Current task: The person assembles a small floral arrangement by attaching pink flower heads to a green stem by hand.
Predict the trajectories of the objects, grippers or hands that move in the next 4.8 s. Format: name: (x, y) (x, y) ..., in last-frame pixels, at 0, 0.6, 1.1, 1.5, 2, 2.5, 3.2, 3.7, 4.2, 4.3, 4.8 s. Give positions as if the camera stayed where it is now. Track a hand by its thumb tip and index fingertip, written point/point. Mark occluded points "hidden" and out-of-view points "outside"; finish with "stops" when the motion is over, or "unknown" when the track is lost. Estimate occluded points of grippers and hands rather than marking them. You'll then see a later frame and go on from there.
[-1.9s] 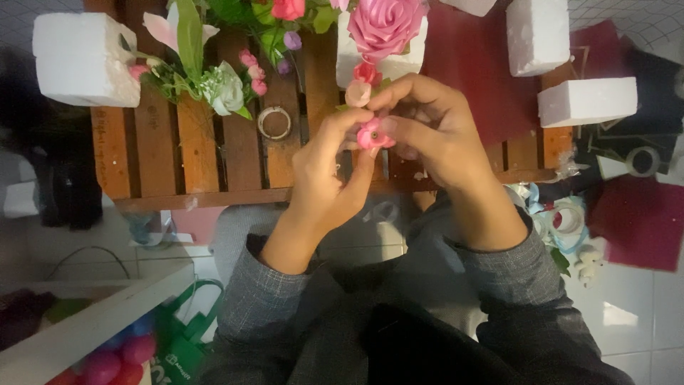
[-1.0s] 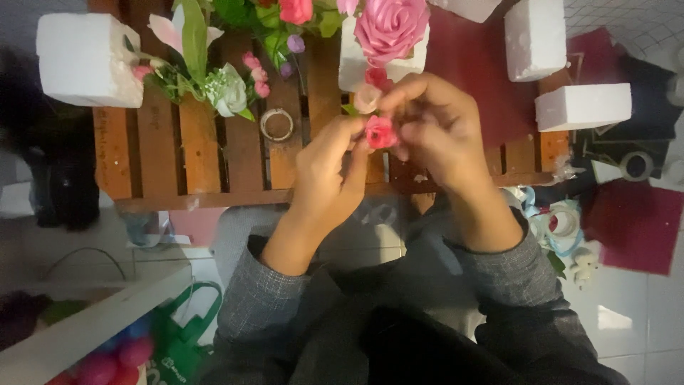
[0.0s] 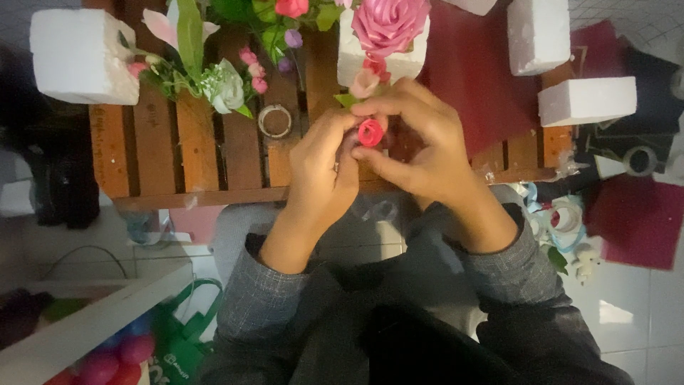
small pink rosebud sprig with green stem: (369, 126) (368, 128) (366, 125) (368, 129) (367, 125) (361, 114) (360, 111) (364, 114) stops
right hand: (352, 153)/(357, 113) (354, 154)/(372, 116) (356, 143)/(359, 137) (353, 140)/(355, 124) (344, 156)/(360, 112) (366, 119)/(365, 114) (364, 124)/(360, 120) (355, 132)/(372, 115) (362, 125)/(379, 124) (358, 126)/(378, 109) (363, 124)/(373, 127)

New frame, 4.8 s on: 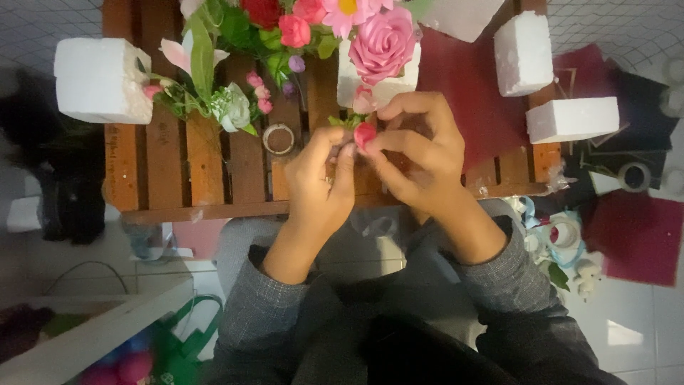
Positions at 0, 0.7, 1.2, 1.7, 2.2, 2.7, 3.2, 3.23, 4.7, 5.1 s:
small pink rosebud sprig with green stem: (363, 130) (357, 132) (363, 140) (366, 142) (366, 148) (356, 141) stops
left hand: (350, 143)/(356, 138) (345, 151)/(356, 142) (349, 146)/(362, 146) (354, 150)/(362, 145) (353, 151)/(361, 145) (362, 145)/(351, 134) (341, 144)/(345, 136) (340, 145)/(344, 137) (340, 134)/(349, 136) (333, 133)/(343, 137)
right hand: (360, 140)/(369, 143) (369, 152)/(355, 163) (389, 137)/(369, 137) (373, 144)/(373, 139) (361, 148)/(365, 136) (359, 135)/(360, 135) (366, 136)/(363, 133) (364, 137)/(361, 135) (351, 146)/(348, 137) (345, 149)/(348, 139)

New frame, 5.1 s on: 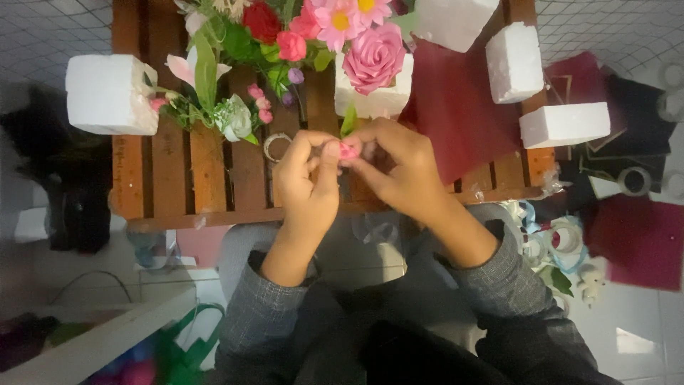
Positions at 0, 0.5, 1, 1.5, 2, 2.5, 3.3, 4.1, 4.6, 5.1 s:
small pink rosebud sprig with green stem: (348, 150) (346, 149) (354, 151) (352, 150) (362, 151) (361, 155) (351, 150) stops
left hand: (330, 141)/(341, 145) (328, 139)/(335, 142) (340, 143)/(346, 147) (330, 142)/(340, 147) (342, 144)/(351, 148) (342, 145)/(353, 148) (334, 139)/(346, 147) (325, 134)/(340, 139) (347, 145)/(345, 140) (333, 143)/(341, 143)
right hand: (342, 156)/(345, 147) (354, 145)/(346, 139) (352, 147)/(346, 138) (365, 134)/(349, 141) (346, 154)/(352, 146) (363, 139)/(361, 145) (360, 139)/(357, 150) (345, 152)/(351, 140) stops

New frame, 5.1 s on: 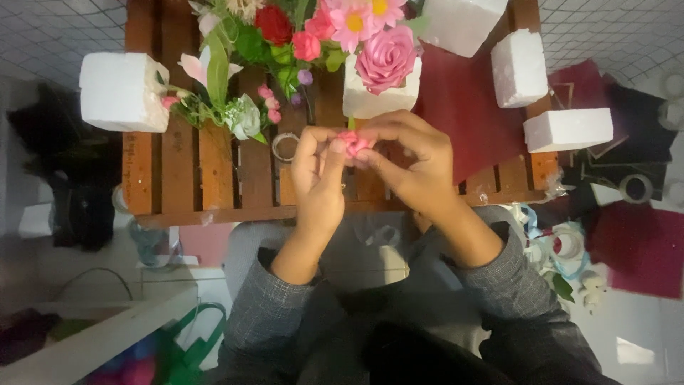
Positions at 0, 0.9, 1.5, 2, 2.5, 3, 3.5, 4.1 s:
right hand: (350, 147)/(354, 136) (355, 153)/(359, 155) (359, 146)/(357, 157) (352, 149)/(356, 135) (360, 142)/(356, 152) (362, 154)/(347, 166) (362, 154)/(356, 170) (358, 156)/(365, 165)

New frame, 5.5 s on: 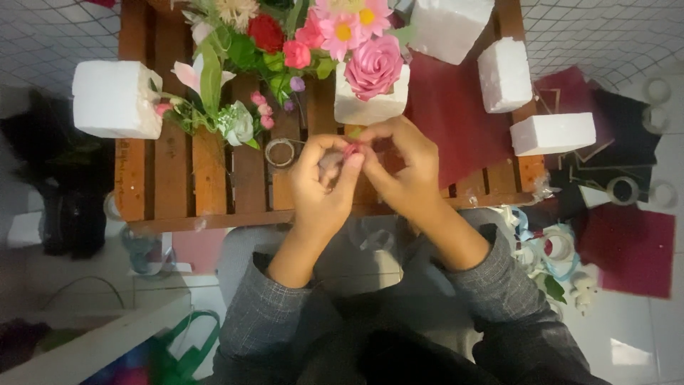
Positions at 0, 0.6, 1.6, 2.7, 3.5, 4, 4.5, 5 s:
left hand: (362, 152)/(352, 147) (351, 160)/(355, 142) (351, 152)/(357, 141) (347, 151)/(349, 140) (342, 154)/(345, 142) (340, 146)/(342, 138) (350, 148)/(351, 139) (345, 146)/(350, 142)
right hand: (356, 144)/(357, 138) (367, 140)/(364, 139) (354, 160)/(354, 135) (357, 152)/(355, 164) (349, 159)/(341, 164) (347, 160)/(331, 160) (372, 138)/(376, 146) (363, 149)/(366, 135)

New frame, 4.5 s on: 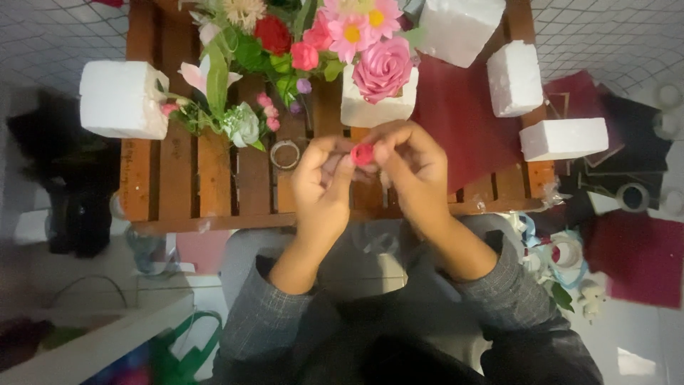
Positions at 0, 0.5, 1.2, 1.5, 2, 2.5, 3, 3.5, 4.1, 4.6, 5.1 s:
small pink rosebud sprig with green stem: (362, 155) (359, 158) (357, 163) (359, 166) (365, 169) (365, 171) (368, 173) (366, 172) (362, 164) stops
left hand: (353, 154)/(354, 145) (348, 152)/(352, 149) (346, 153)/(358, 153) (345, 154)/(360, 156) (355, 157)/(370, 159) (352, 159)/(369, 161) (358, 163)/(373, 162) (355, 161)/(372, 162) (357, 160)/(371, 158) (354, 159)/(365, 155) (361, 161)/(371, 154)
right hand: (375, 145)/(379, 153) (366, 156)/(369, 142) (357, 164)/(358, 150) (369, 158)/(364, 154) (376, 153)/(372, 146) (380, 166)/(370, 158) (373, 162)/(371, 167) (373, 160)/(377, 164) (362, 174)/(366, 170) (363, 175)/(359, 184) (377, 173)/(364, 154)

